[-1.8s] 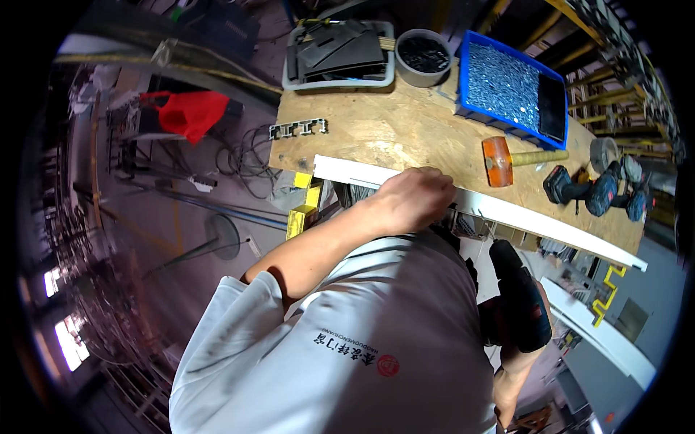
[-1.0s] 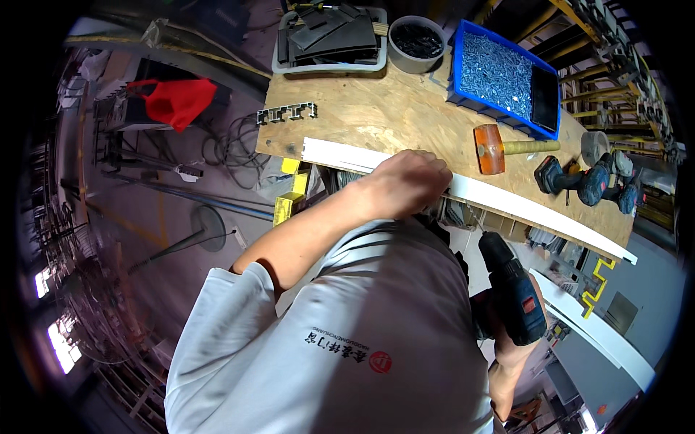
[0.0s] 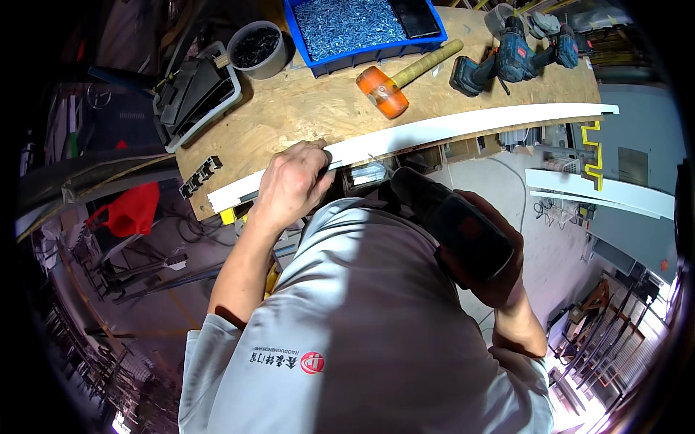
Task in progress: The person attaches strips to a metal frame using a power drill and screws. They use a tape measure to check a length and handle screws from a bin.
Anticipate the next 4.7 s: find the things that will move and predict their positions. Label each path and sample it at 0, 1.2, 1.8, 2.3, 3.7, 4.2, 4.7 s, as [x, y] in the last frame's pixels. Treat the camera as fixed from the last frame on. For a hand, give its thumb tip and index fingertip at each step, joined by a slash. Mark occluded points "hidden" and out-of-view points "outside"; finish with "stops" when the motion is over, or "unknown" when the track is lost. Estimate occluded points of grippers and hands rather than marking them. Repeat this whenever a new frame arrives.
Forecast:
blue cordless drill with drill bit: [458, 226] [441, 214] [420, 206] [378, 226] [340, 214] stops
short black strip: hidden [276, 198] [277, 198] [275, 208] [345, 205] stops
left hand: [328, 174]/[320, 166] [344, 177]/[332, 166] [345, 179]/[334, 168] [346, 186]/[336, 160] [339, 190]/[321, 187] stops
right hand: [444, 258]/[458, 196] [442, 259]/[428, 173] [424, 244]/[407, 167] [384, 257]/[377, 173] [342, 256]/[346, 172] [341, 252]/[348, 171] [336, 254]/[345, 172]

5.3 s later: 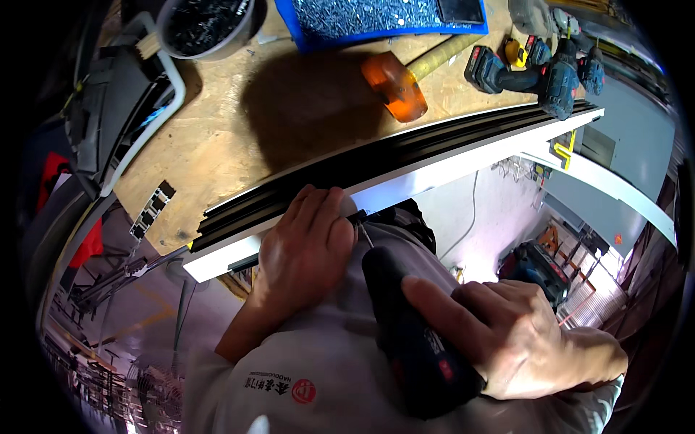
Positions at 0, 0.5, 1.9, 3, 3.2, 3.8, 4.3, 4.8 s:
blue cordless drill with drill bit: [418, 336] [436, 325] [555, 215] hidden hidden hidden hidden hidden
short black strip: [250, 261] [246, 243] [199, 209] stops
left hand: [349, 231]/[335, 228] [347, 216]/[339, 198] [388, 159]/[379, 147] [222, 100]/[209, 110] [326, 151]/[298, 146] [347, 167]/[312, 148] [350, 167]/[321, 148] [341, 185]/[317, 166]
right hand: [439, 343]/[427, 274] [466, 345]/[443, 275] [509, 244]/[521, 213] [413, 224]/[407, 153] [406, 223]/[400, 148] [382, 222]/[368, 130] [379, 217]/[363, 112] [377, 216]/[364, 100]

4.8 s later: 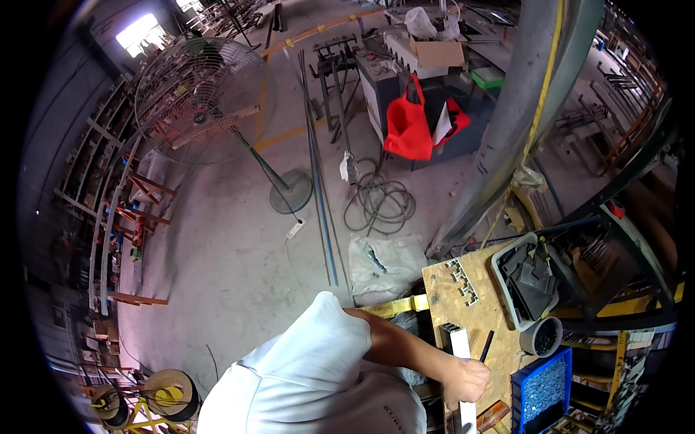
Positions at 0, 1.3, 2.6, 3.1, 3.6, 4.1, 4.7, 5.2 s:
right hand: [486, 422]/[520, 407] outside outside outside outside outside outside outside

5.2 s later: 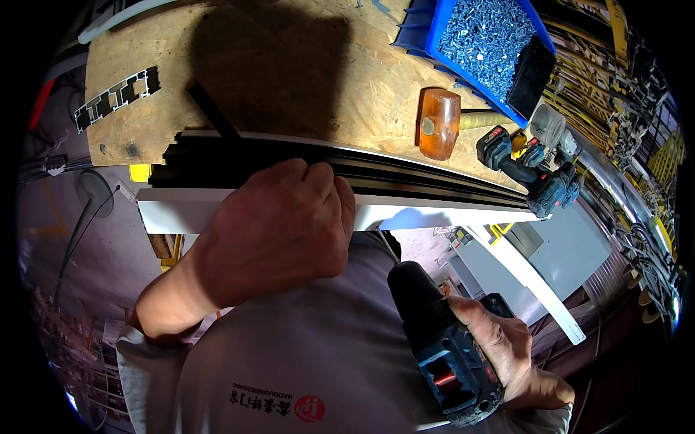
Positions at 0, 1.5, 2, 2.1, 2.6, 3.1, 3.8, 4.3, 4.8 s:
blue cordless drill with drill bit: [443, 347] [439, 340] [452, 346] [501, 373] [633, 298] outside [368, 26] stops
short black strip: [213, 112] [213, 112] [213, 112] [213, 112] [213, 112] [138, 157] [141, 152] [51, 252] [312, 264]
left hand: [316, 213]/[318, 190] [322, 200]/[315, 194] [320, 218]/[325, 187] [313, 223]/[311, 192] [344, 233]/[328, 200] [212, 121]/[200, 112] [199, 117]/[191, 116] unknown
right hand: [437, 370]/[458, 290] [446, 355]/[450, 285] [449, 368]/[477, 295] [484, 381]/[537, 300] [602, 222]/[564, 28] outside [331, 224]/[347, 195] [181, 307]/[152, 286] [344, 290]/[347, 274]

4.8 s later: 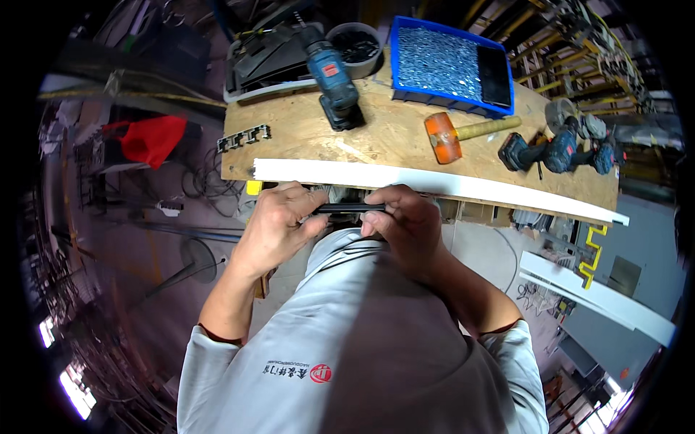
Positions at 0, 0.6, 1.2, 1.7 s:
short black strip: [345, 208] [372, 166] [368, 185] [369, 185]
left hand: [319, 225]/[322, 201] [333, 176]/[340, 158] [334, 193]/[343, 175] [335, 194]/[345, 173]
right hand: [365, 223]/[366, 210] [401, 181]/[409, 167] [399, 196]/[401, 185] [398, 195]/[402, 184]

